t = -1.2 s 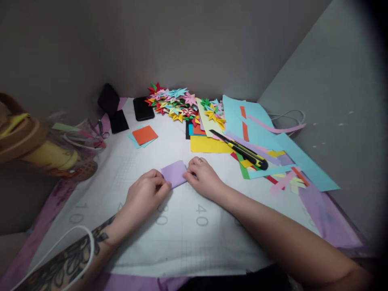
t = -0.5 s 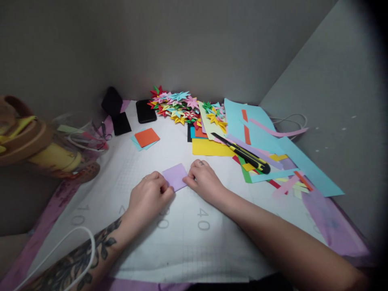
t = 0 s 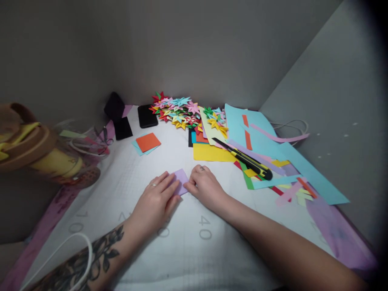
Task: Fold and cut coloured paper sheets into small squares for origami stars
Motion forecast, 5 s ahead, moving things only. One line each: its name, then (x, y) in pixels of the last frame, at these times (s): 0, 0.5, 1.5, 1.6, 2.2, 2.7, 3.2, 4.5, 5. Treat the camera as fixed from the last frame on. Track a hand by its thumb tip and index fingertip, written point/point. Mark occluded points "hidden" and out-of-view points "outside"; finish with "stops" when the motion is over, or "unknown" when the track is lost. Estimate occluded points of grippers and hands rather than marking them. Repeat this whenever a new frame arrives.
small folded purple paper: (179, 181) (179, 182) (180, 181) (179, 181) (179, 182) (176, 183) (188, 161) (194, 167) (192, 169)
left hand: (178, 196)/(181, 182) (179, 194)/(182, 180) (175, 190)/(180, 178) (173, 190)/(179, 177) (171, 189)/(180, 178) (174, 180)/(174, 169) (182, 158)/(180, 163) (189, 166)/(187, 170) (192, 169)/(189, 165)
right hand: (186, 183)/(191, 188) (186, 178)/(189, 182) (192, 189)/(184, 189) (193, 192)/(182, 191) (191, 201)/(179, 191) (187, 196)/(183, 192) (207, 171)/(210, 169) (209, 167)/(209, 173) (206, 171)/(206, 175)

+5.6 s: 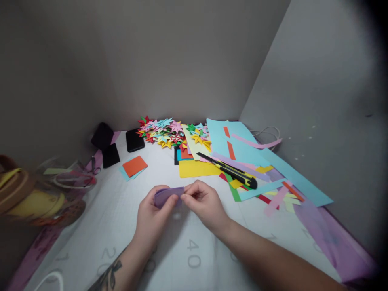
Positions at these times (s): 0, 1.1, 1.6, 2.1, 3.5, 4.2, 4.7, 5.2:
small folded purple paper: (170, 195) (177, 197) (175, 199) (177, 194) (176, 196) (179, 197) (181, 200) (180, 206)
left hand: (175, 194)/(171, 193) (168, 191)/(164, 191) (165, 191)/(162, 195) (169, 193)/(168, 190) (170, 195)/(164, 185) (170, 196)/(171, 184) (170, 194)/(172, 188) (171, 196)/(174, 191)
right hand: (183, 196)/(188, 198) (186, 192)/(192, 182) (186, 192)/(193, 184) (188, 188)/(196, 181) (187, 196)/(185, 186) (188, 189)/(190, 193) (188, 189)/(192, 194) (183, 195)/(183, 196)

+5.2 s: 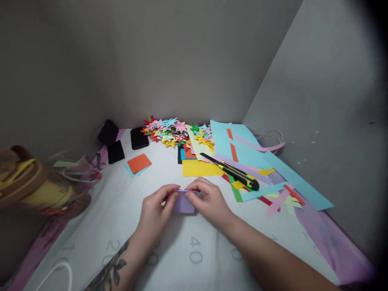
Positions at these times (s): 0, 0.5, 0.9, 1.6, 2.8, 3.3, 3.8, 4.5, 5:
small folded purple paper: (184, 202) (183, 190) (179, 194) (182, 185) (188, 178) (187, 179) (186, 181) (178, 191) (179, 192)
left hand: (175, 193)/(178, 188) (180, 194)/(174, 190) (172, 186)/(168, 185) (177, 192)/(174, 190) unknown
right hand: (188, 192)/(187, 193) (191, 184)/(194, 190) (188, 193)/(194, 197) (191, 186)/(198, 192) (194, 181)/(200, 187) (194, 181)/(201, 188) (193, 183)/(199, 188) (188, 188)/(185, 190) (188, 189)/(186, 192)

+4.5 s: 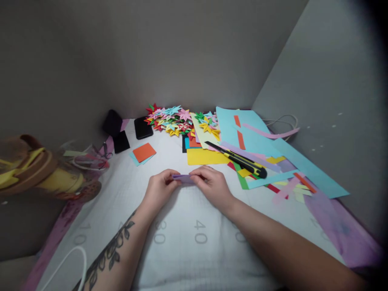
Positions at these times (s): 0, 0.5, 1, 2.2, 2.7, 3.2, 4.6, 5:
small folded purple paper: (183, 179) (184, 180) (186, 178) (187, 180) (185, 180) (180, 181) (167, 177) (170, 177)
left hand: (180, 182)/(180, 177) (178, 178)/(181, 179) (180, 177)/(180, 183) (179, 177)/(179, 175) (177, 177)/(177, 178) (183, 181)/(184, 181) (154, 167)/(155, 164) (177, 181)/(175, 165)
right hand: (193, 176)/(189, 178) (193, 176)/(190, 179) (197, 171)/(195, 176) (195, 174)/(193, 179) (193, 175)/(193, 179) (190, 181)/(187, 189) (223, 158)/(221, 153) (234, 160)/(234, 154)

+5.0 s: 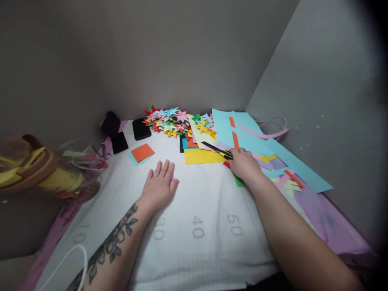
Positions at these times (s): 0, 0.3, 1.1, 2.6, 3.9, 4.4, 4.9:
small folded purple paper: (168, 176) (171, 176) (164, 182) (160, 169) (166, 179) stops
black and yellow utility knife: (229, 155) (218, 154) (205, 167) (204, 161) (189, 171) (191, 172) (195, 175)
left hand: (175, 179)/(173, 164) (177, 184)/(169, 160) (164, 187)/(158, 178) (154, 168)/(156, 160) (163, 177)/(172, 174) stops
right hand: (229, 158)/(229, 152) (222, 159)/(218, 150) (213, 171)/(204, 163) (213, 163)/(201, 158) (195, 176)/(179, 171) (196, 176)/(182, 171) (200, 180)/(186, 174)

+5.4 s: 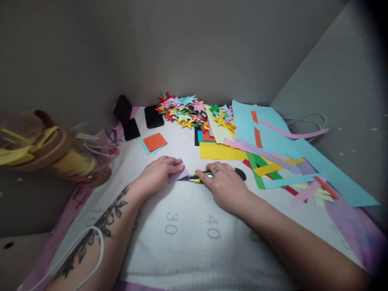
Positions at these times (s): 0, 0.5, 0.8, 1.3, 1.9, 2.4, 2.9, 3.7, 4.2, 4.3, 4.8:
small folded purple paper: (178, 173) (178, 174) (176, 171) (180, 175) (170, 150) (170, 150) (174, 154) (177, 170) stops
black and yellow utility knife: (209, 176) (204, 179) (200, 191) (221, 157) (219, 158) (216, 160) (216, 162) (202, 168) (201, 170) (202, 170) (208, 175)
left hand: (175, 171)/(186, 169) (175, 171)/(186, 169) (168, 166)/(178, 162) (173, 168)/(172, 167) (160, 155)/(164, 155) (161, 155)/(165, 155) (169, 159)/(173, 163) (171, 167)/(183, 169) (178, 166)/(184, 168) stops
right hand: (213, 181)/(197, 172) (209, 185)/(192, 176) (210, 191)/(192, 188) (232, 163)/(219, 151) (236, 166)/(223, 151) (233, 166)/(220, 154) (226, 168)/(213, 158) (208, 171)/(194, 166) (206, 173)/(193, 168) (207, 174)/(194, 168) (216, 179)/(201, 172)

